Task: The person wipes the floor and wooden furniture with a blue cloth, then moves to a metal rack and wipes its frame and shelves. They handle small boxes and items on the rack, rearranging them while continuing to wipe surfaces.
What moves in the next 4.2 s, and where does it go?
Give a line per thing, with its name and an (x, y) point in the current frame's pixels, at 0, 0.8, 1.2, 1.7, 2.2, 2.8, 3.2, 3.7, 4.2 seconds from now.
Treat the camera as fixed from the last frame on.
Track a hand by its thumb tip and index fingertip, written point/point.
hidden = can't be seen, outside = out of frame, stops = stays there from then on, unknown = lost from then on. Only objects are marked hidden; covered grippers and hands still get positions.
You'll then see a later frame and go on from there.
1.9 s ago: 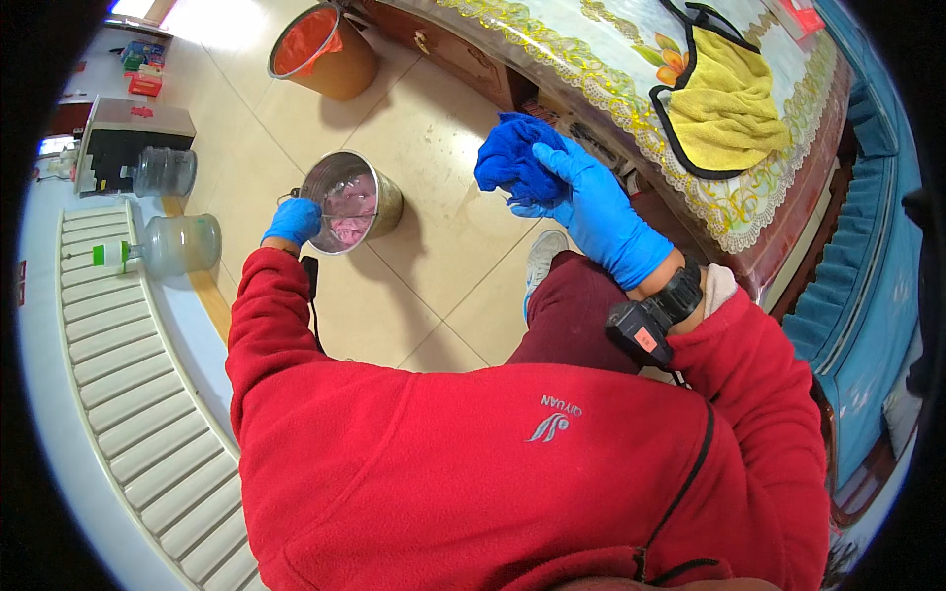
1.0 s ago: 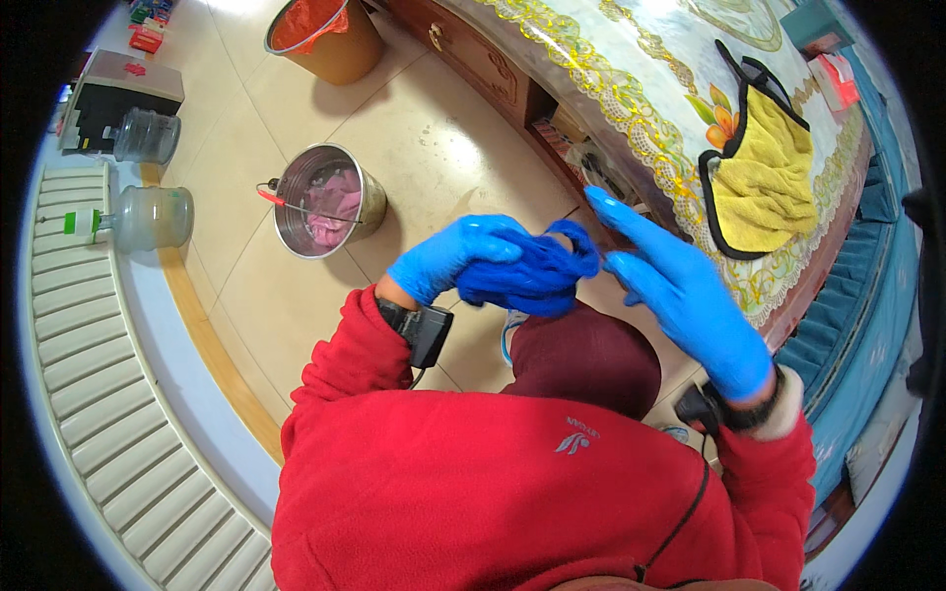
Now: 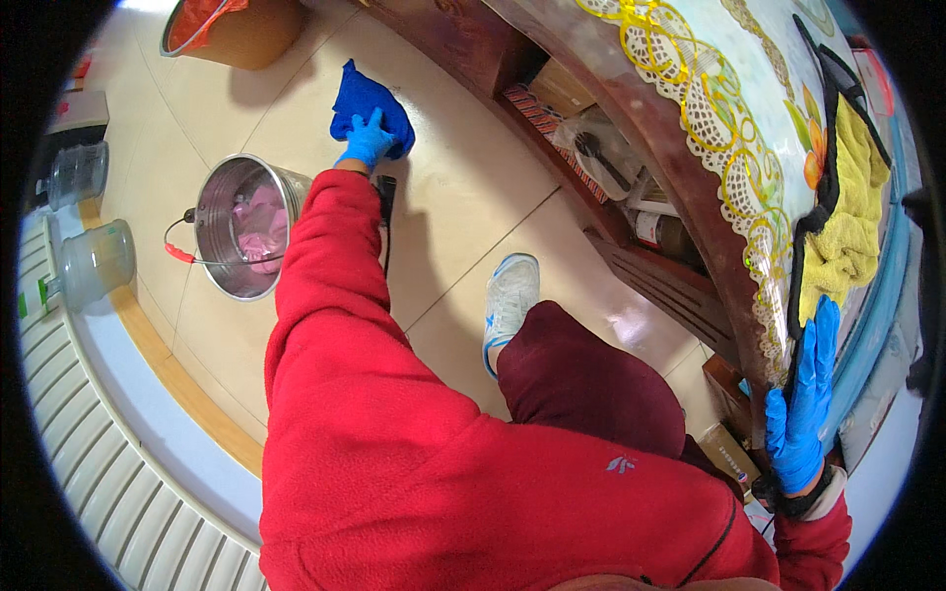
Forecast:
blue cloth: (370, 109) (433, 142) (392, 254) (343, 169) (330, 294) (522, 215) (400, 156) (559, 224) (545, 234)
left hand: (392, 138)/(378, 112) (456, 189)/(443, 158) (399, 278)/(380, 262) (373, 178)/(346, 160) (357, 292)/(325, 295) (511, 254)/(531, 240) (419, 176)/(401, 155) (570, 252)/(577, 225) (544, 240)/(541, 228)

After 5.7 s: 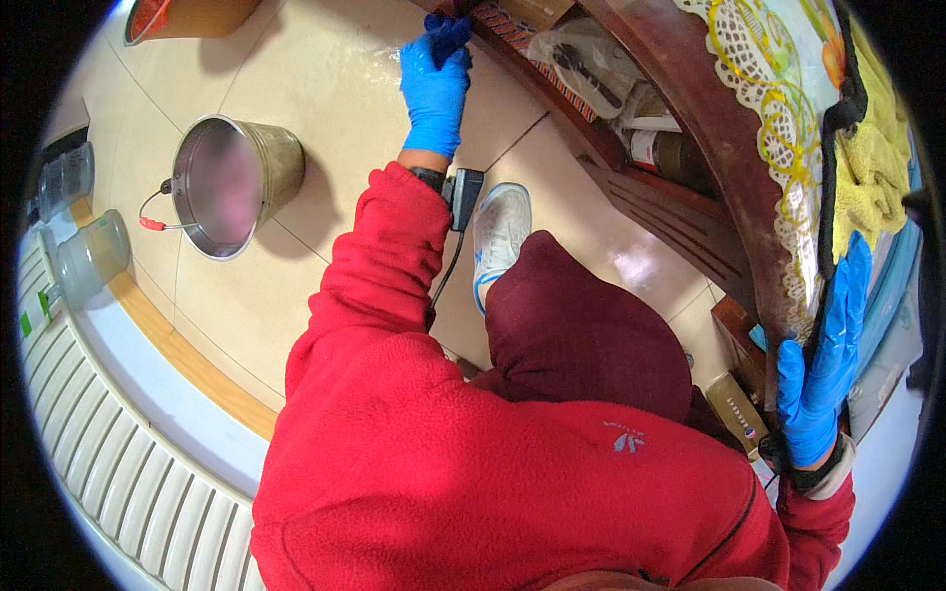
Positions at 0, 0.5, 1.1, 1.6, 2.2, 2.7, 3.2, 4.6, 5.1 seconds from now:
blue cloth: (446, 35) (534, 89) (546, 83) (577, 129) (597, 141) (598, 132) (603, 144) (454, 35) (412, 4)
left hand: (461, 48)/(458, 30) (546, 129)/(562, 101) (559, 102)/(562, 77) (586, 167)/(606, 148) (606, 173)/(634, 158) (609, 158)/(638, 144) (608, 181)/(633, 151) (471, 36)/(467, 20) outside

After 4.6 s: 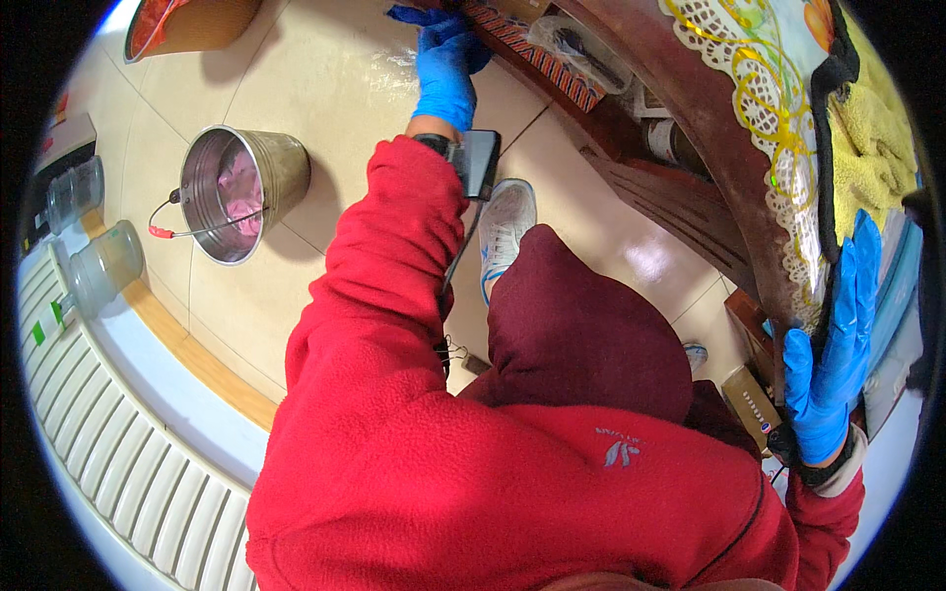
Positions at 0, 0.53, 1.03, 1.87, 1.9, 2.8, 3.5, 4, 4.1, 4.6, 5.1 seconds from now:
blue cloth: (448, 34) (397, 7) (458, 30) (510, 104) (514, 106) (813, 393) (789, 376) (798, 386) (799, 387) (807, 419) (815, 430)
left hand: (465, 34)/(460, 18) outside (447, 4)/outside (522, 57)/(520, 41) (526, 56)/(524, 41) (820, 393)/(840, 358) (791, 268)/(796, 252) (766, 212)/(756, 176) (766, 211)/(757, 173) (774, 212)/(764, 181) (764, 174)/(754, 142)

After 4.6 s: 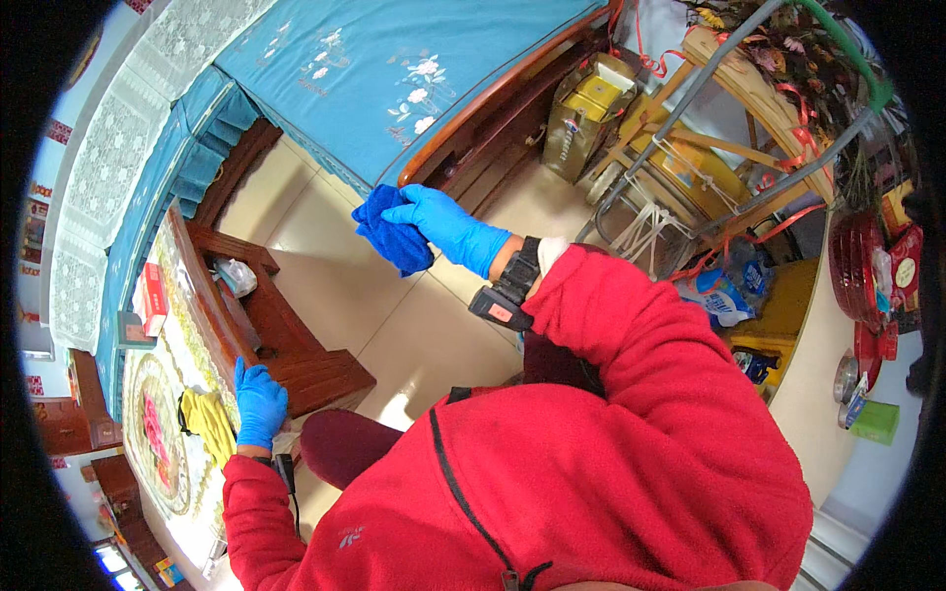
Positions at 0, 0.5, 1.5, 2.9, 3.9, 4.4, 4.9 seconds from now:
blue cloth: (392, 230) (397, 202) (414, 185) (572, 106) (461, 186) (436, 166) (451, 156)
left hand: (280, 388)/(275, 394) (277, 384)/(270, 389) (279, 382)/(275, 389) (282, 381)/(278, 389) (368, 176)/(365, 167) (361, 168)/(359, 157) (401, 190)/(399, 185)
right hand: (385, 216)/(378, 210) (399, 187)/(388, 179) (423, 160)/(410, 152) (616, 91)/(593, 74) (458, 184)/(468, 154) (434, 159)/(437, 144) (450, 146)/(452, 138)

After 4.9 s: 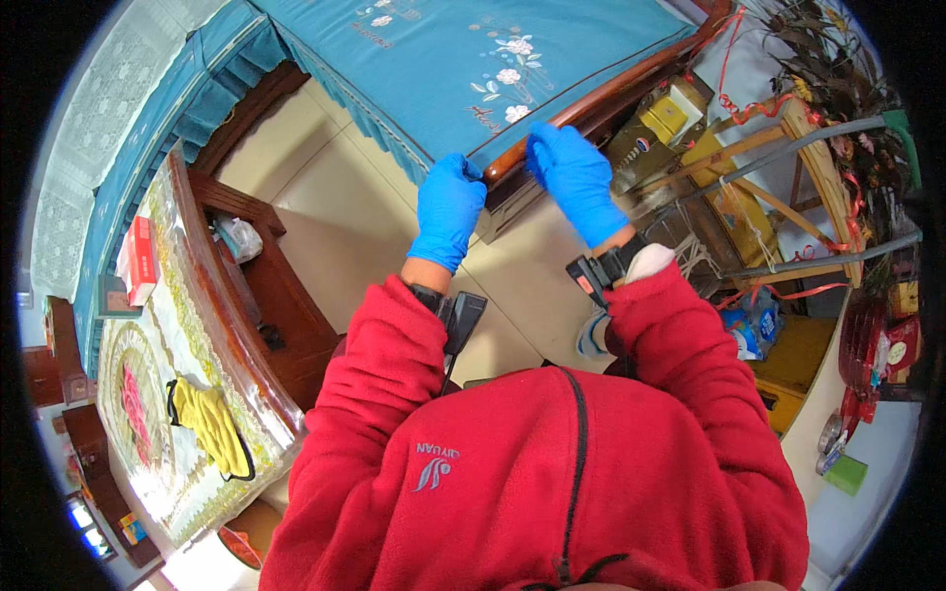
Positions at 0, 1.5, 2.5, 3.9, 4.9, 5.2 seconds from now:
blue cloth: (538, 155) (672, 73) (564, 145) (655, 82) (482, 231) (504, 200)
left hand: (471, 180)/(468, 172) (492, 201)/(495, 154) (482, 188)/(484, 155) (487, 186)/(488, 159) (446, 151)/(455, 147) (470, 238)/(485, 231)
right hand: (540, 145)/(542, 135) (672, 62)/(673, 55) (565, 140)/(577, 124) (673, 58)/(671, 62) (483, 233)/(484, 204) (512, 207)/(501, 184)

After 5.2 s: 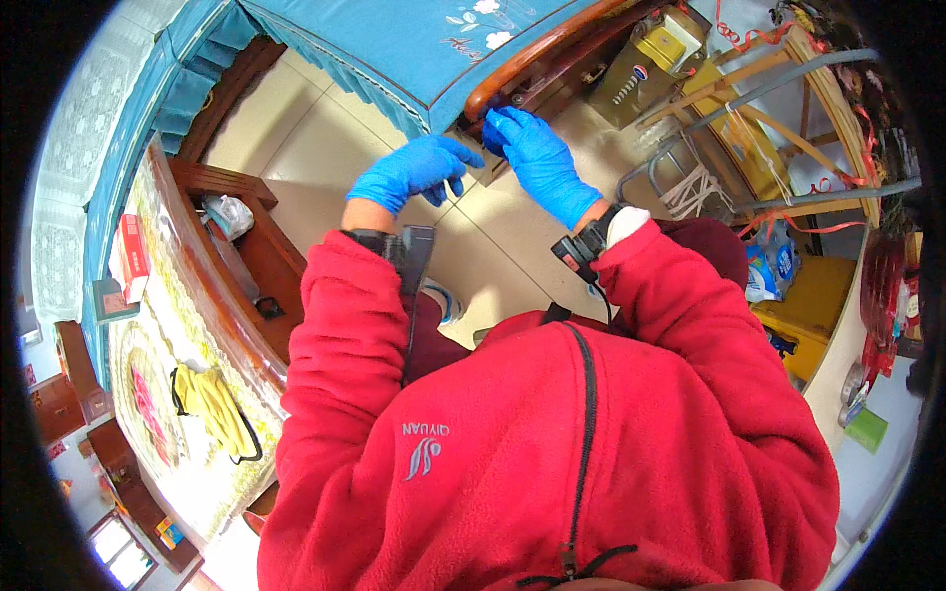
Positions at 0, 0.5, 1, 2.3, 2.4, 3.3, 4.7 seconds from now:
blue cloth: (495, 133) (493, 126) (499, 126) (545, 137) (547, 152) (508, 150) (527, 104)
left hand: (461, 175)/(478, 167) (450, 150)/(459, 126) (446, 150)/(453, 133) (465, 152)/(462, 153) (490, 159)/(491, 157) (480, 110)/(495, 116) (483, 126)/(479, 74)
right hand: (504, 140)/(489, 116) (481, 133)/(470, 124) (494, 126)/(480, 108) (537, 123)/(530, 117) (542, 135)/(535, 129) (529, 170)/(511, 141) (540, 119)/(531, 108)

